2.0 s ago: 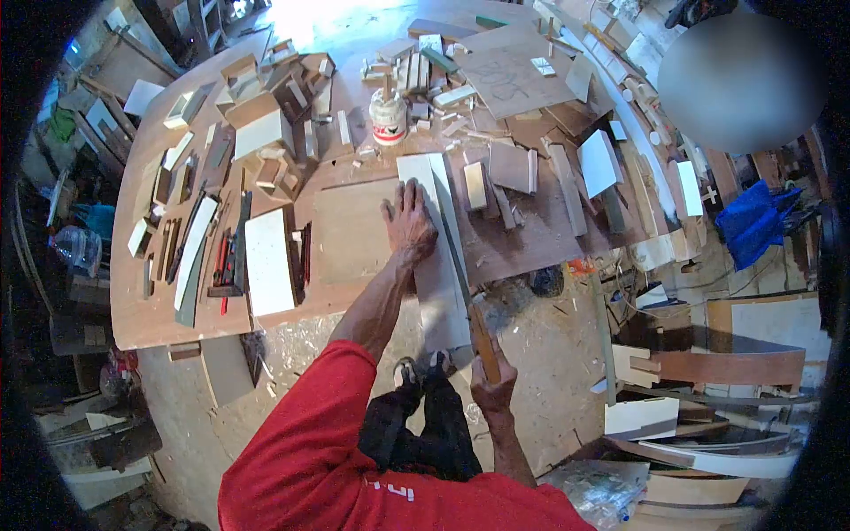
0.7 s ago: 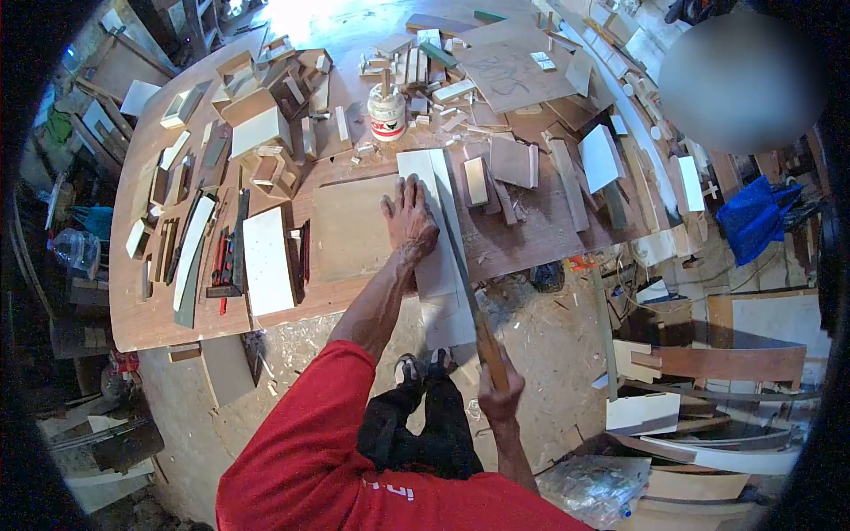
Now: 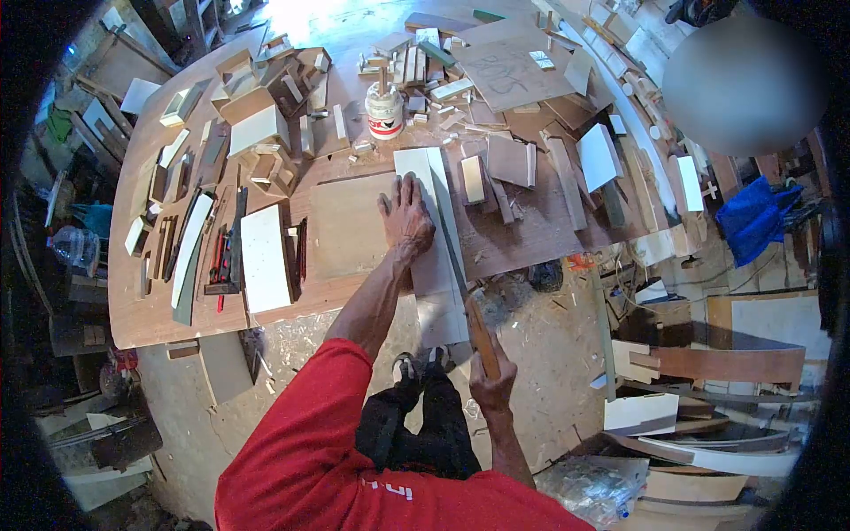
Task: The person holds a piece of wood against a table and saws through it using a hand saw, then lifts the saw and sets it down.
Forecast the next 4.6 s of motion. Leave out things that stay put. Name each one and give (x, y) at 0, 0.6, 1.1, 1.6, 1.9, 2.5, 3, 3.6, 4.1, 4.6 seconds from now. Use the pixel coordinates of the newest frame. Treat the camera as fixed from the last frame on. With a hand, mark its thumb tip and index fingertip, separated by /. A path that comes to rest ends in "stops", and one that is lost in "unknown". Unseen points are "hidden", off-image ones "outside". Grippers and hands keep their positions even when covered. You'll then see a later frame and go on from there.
hand saw with wooden handle: (464, 289) (475, 322) (467, 295) (473, 317) (478, 325) (471, 313) (468, 297) (473, 314) (467, 297) (476, 333)
right hand: (479, 358)/(488, 334) (488, 388)/(501, 362) (481, 360)/(490, 337) (487, 381)/(495, 359) (487, 390)/(497, 363) (485, 386)/(493, 361) (485, 363)/(496, 337) (486, 379)/(495, 352) (478, 366)/(487, 341) (489, 398)/(500, 372)

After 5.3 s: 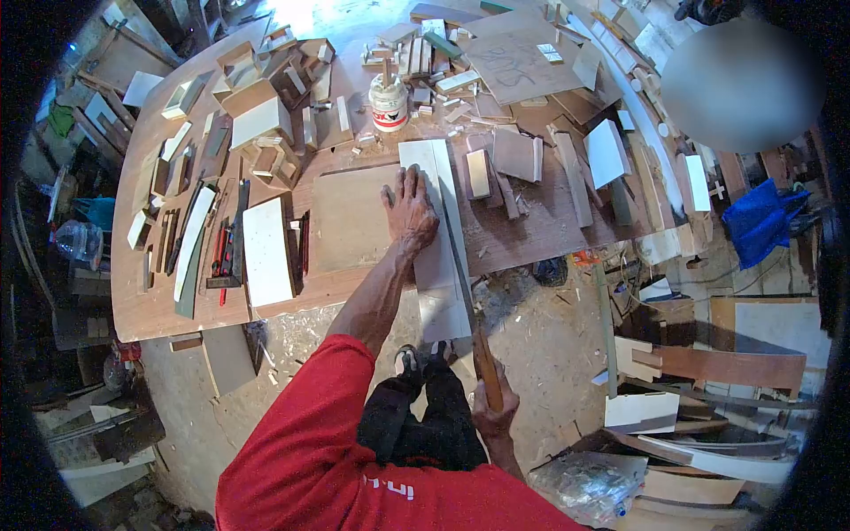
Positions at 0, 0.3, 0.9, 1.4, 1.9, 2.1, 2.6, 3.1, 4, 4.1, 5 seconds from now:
hand saw with wooden handle: (471, 316) (471, 298) (464, 291) (452, 287) (457, 276) (461, 280) (468, 279) (472, 282) (480, 310) (475, 290) (470, 281)
long white wooden board: (437, 240) (438, 238) (428, 225) (428, 225) (428, 225) (428, 225) (436, 226) stops
left hand: (424, 207)/(420, 174) (426, 204)/(421, 171) (417, 194)/(392, 167) (415, 214)/(391, 180) (406, 206)/(388, 179) (393, 197)/(375, 172) (430, 215)/(415, 189) (437, 221)/(432, 192) stops
right hand: (482, 382)/(492, 356) (478, 365)/(489, 341) (469, 353)/(486, 329) (452, 349)/(471, 327) (461, 342)/(477, 319) (462, 341)/(478, 319) (467, 342)/(484, 316) (473, 347)/(489, 315) (487, 374)/(499, 347) (486, 354)/(498, 329) (473, 343)/(484, 325)

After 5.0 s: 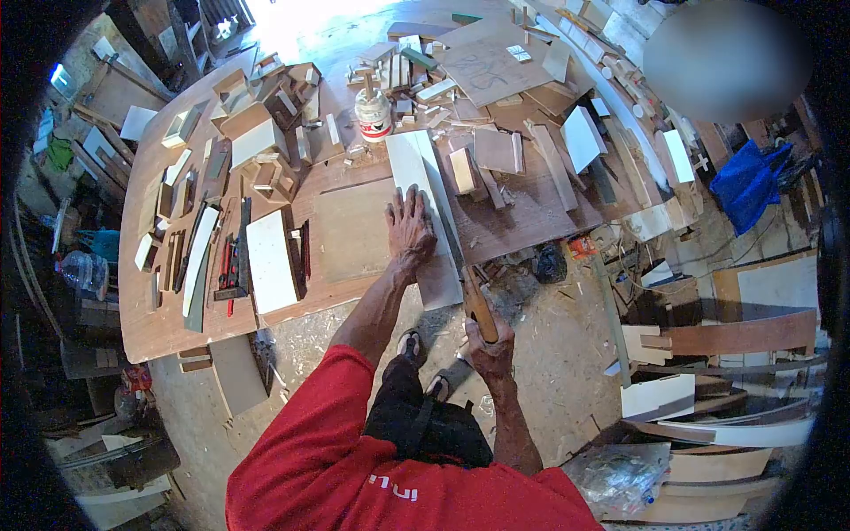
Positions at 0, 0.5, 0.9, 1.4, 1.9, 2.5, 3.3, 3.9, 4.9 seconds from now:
hand saw with wooden handle: (461, 263) (460, 264) (474, 296) (472, 295) (474, 293) (465, 273) (467, 282) (470, 290) (469, 291)
right hand: (470, 321)/(479, 305) (468, 321)/(480, 292) (489, 361)/(499, 332) (487, 357)/(494, 331) (489, 356)/(497, 330) (480, 342)/(483, 321) (479, 346)/(484, 324) (484, 353)/(492, 328) (481, 353)/(489, 330)

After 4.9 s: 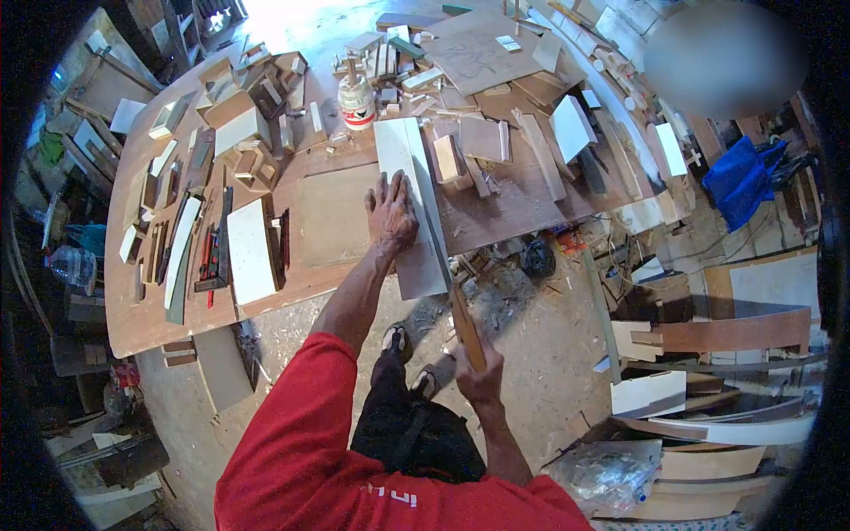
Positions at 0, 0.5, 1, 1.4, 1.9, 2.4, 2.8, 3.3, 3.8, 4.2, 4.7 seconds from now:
hand saw with wooden handle: (450, 280) (455, 300) (446, 275) (455, 302) (457, 305) (459, 298) (451, 275) (454, 295) (452, 287) (446, 261) (448, 258)
right hand: (463, 346)/(472, 321) (466, 363)/(477, 333) (460, 342)/(469, 316) (466, 369)/(477, 343) (470, 370)/(484, 338) (469, 363)/(478, 337) (464, 338)/(473, 314) (466, 362)/(475, 335) (466, 347)/(475, 323) (457, 325)/(467, 293) (462, 322)/(469, 295)

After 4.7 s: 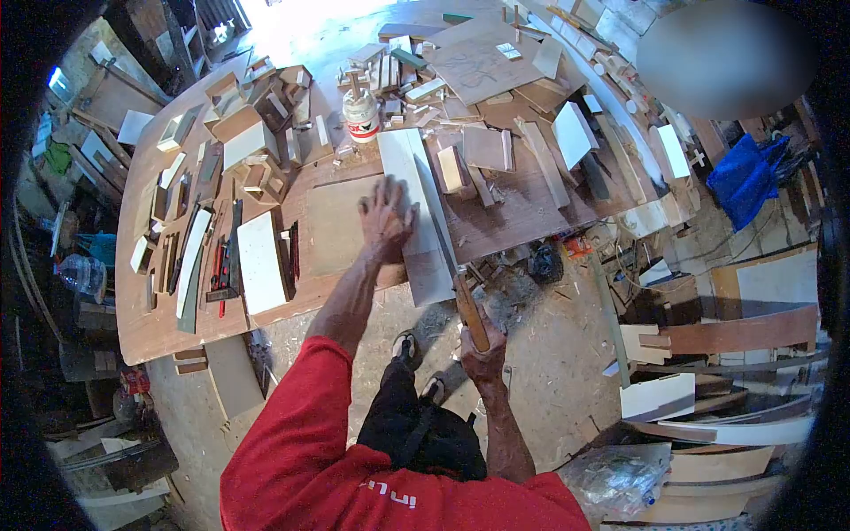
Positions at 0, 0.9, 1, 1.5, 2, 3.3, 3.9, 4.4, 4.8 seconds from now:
hand saw with wooden handle: (453, 268) (454, 273) (453, 273) (455, 270) (466, 300) (465, 278) (460, 272) (465, 294) (469, 306)
right hand: (466, 330)/(473, 304) (468, 336)/(476, 309) (466, 332)/(477, 306) (466, 331)/(476, 308) (481, 368)/(490, 343) (484, 342)/(492, 314) (479, 333)/(482, 316) (483, 356)/(487, 338) (484, 362)/(492, 340)

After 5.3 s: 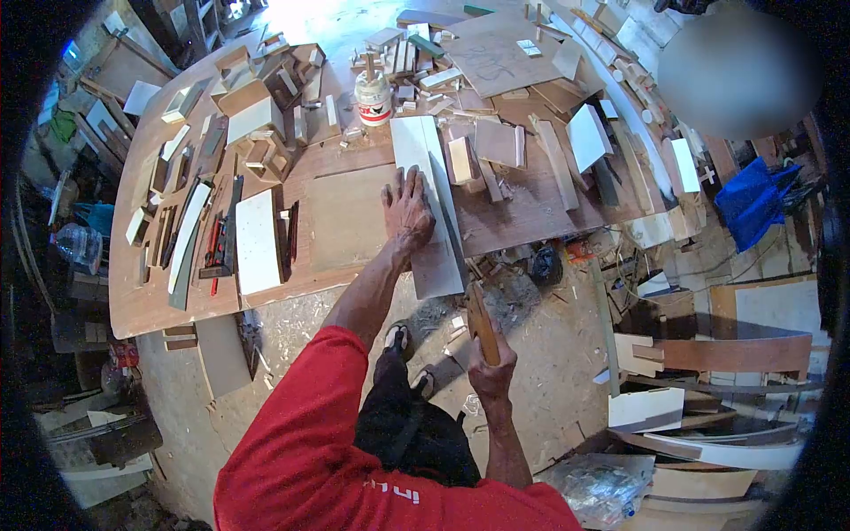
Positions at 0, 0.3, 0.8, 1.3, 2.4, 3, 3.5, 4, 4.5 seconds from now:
hand saw with wooden handle: (466, 276) (465, 271) (473, 304) (467, 278) (469, 300) (468, 291) (468, 280) (467, 288) (464, 271)
right hand: (477, 343)/(486, 322) (482, 341)/(491, 317) (484, 362)/(494, 341) (479, 343)/(488, 320) (480, 357)/(489, 335) (482, 357)/(491, 334) (481, 340)/(490, 318) (481, 348)/(488, 328) (478, 338)/(485, 319)

